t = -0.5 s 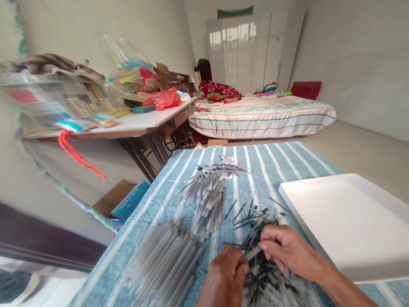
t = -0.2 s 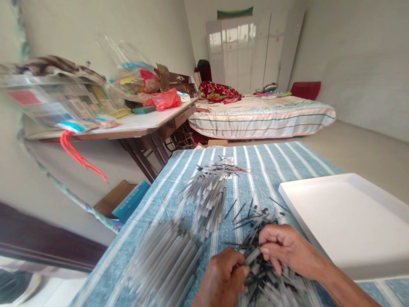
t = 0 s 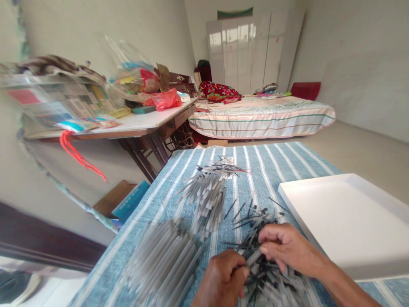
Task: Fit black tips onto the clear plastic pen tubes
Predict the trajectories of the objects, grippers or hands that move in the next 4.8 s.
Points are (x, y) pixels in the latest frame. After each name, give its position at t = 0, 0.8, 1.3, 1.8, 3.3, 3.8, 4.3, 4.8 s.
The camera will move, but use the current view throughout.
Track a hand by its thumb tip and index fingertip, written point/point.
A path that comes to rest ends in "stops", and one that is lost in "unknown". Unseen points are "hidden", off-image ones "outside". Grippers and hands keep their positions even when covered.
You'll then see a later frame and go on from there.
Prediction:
clear plastic pen tube: (252, 258) (250, 255) (251, 256) (252, 258) (224, 238) (170, 250) hidden hidden
left hand: (244, 269)/(247, 285) (243, 266)/(247, 280) (244, 266)/(248, 280) (244, 266)/(251, 280) (223, 222)/(224, 231) (176, 247)/(173, 257) (189, 238)/(189, 241) (214, 215)/(215, 218)
right hand: (261, 247)/(267, 255) (260, 249)/(262, 249) (258, 252)/(259, 247) (258, 245)/(264, 249) (236, 270)/outside (258, 239)/(267, 245) (270, 227)/(274, 227) (270, 222)/(274, 226)

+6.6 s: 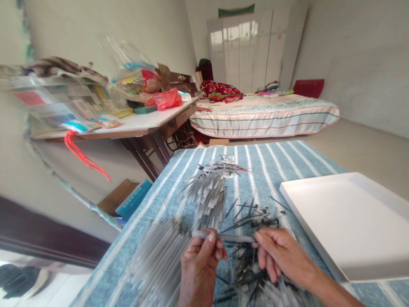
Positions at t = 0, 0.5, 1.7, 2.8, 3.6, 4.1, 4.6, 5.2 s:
clear plastic pen tube: (225, 238) (225, 237) (218, 233) (262, 278) hidden hidden hidden hidden
left hand: (216, 235)/(216, 234) (215, 233)/(216, 234) (207, 230)/(206, 236) (263, 287)/outside (168, 265)/(170, 272) (172, 239)/(172, 241) (219, 200)/(215, 198) (222, 200)/(217, 196)
right hand: (253, 238)/(255, 251) (251, 244)/(252, 244) (260, 232)/(264, 237) (264, 295)/(267, 291) (269, 254)/(272, 261) (269, 227)/(268, 229) (266, 233)/(265, 239) (264, 239)/(264, 245)

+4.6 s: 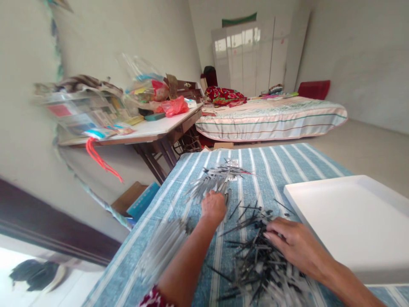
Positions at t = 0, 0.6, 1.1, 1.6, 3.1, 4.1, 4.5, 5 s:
clear plastic pen tube: hidden hidden (258, 239) (259, 261) (255, 262) (254, 254) stops
left hand: (223, 202)/(220, 199) (227, 202)/(222, 197) (243, 257)/(245, 264) (252, 269)/(259, 282) (249, 267)/(252, 284) (247, 263)/(249, 278) (248, 262)/(249, 278) (250, 265)/(251, 281)
right hand: (269, 234)/(268, 240) (267, 239)/(267, 246) (273, 219)/(271, 217) (262, 245)/(280, 263) (263, 253)/(268, 258) (262, 252)/(264, 252) (262, 242)/(268, 256) (264, 248)/(270, 259)

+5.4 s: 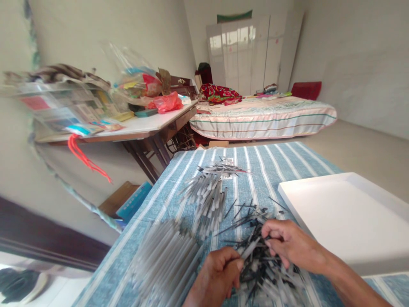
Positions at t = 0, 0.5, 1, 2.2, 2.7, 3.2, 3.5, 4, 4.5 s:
clear plastic pen tube: (247, 251) (222, 253) (219, 236) hidden hidden hidden hidden hidden hidden
clear plastic pen tube: hidden hidden hidden hidden hidden hidden (224, 219) (254, 246) (258, 254)
left hand: (242, 262)/(242, 278) (219, 263)/(217, 273) (220, 229)/(220, 227) (158, 252)/(161, 248) (202, 217)/(203, 221) (217, 203)/(213, 201) (220, 226)/(220, 229) (242, 264)/(244, 279) (252, 267)/(252, 282)
right hand: (266, 243)/(264, 244) (273, 222)/(278, 232) (251, 259)/(254, 261) (273, 231)/(277, 234) (270, 227)/(274, 232) (269, 229)/(272, 234) (267, 222)/(269, 225) (265, 221)/(276, 241) (264, 235)/(274, 250)

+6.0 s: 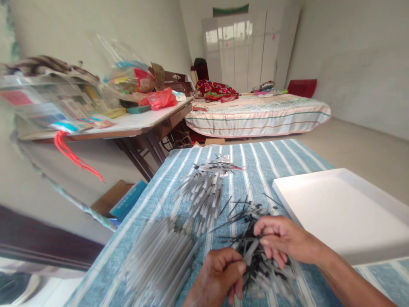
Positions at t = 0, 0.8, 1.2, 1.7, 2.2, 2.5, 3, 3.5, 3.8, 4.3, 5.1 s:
clear plastic pen tube: (249, 253) (249, 252) (226, 249) (210, 233) (222, 232) (121, 217) hidden hidden hidden hidden hidden
clear plastic pen tube: hidden hidden hidden hidden hidden hidden hidden hidden hidden (237, 213) (246, 250)
left hand: (246, 263)/(245, 279) (245, 264)/(243, 279) (224, 261)/(222, 268) (213, 231)/(211, 226) (225, 223)/(221, 227) (140, 210)/(140, 215) (148, 243)/(150, 247) (186, 217)/(189, 223) (221, 199)/(217, 195) (230, 224)/(230, 230) (238, 267)/(237, 281)
right hand: (258, 241)/(259, 242) (259, 239)/(256, 239) (267, 214)/(271, 223) (257, 227)/(259, 233) (232, 261)/(244, 288) (240, 277)/(260, 296) (263, 226)/(264, 227) (263, 221)/(268, 228) (262, 221)/(265, 228) (264, 209)/(267, 221) (258, 228)/(269, 245)

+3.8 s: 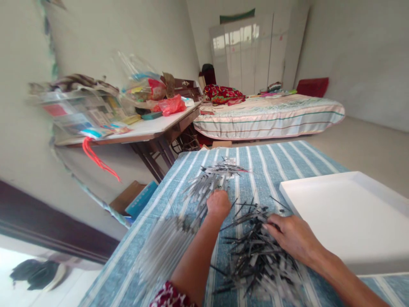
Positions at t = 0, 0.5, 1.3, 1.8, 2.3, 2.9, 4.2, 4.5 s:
clear plastic pen tube: hidden (242, 215) (251, 250) (251, 252) (251, 250) (251, 248) (229, 238) (221, 242)
left hand: (227, 200)/(224, 197) (235, 225)/(235, 230) (242, 266)/(241, 280) (241, 269)/(241, 280) (241, 269)/(240, 281) (242, 265)/(239, 281) (234, 237)/(237, 237) (199, 222)/(205, 229)
right hand: (268, 223)/(271, 230) (269, 211)/(273, 223) (263, 229)/(274, 247) (264, 233)/(272, 246) (262, 238)/(264, 239) (262, 238)/(262, 236) (235, 271)/(247, 286) (231, 292)/outside

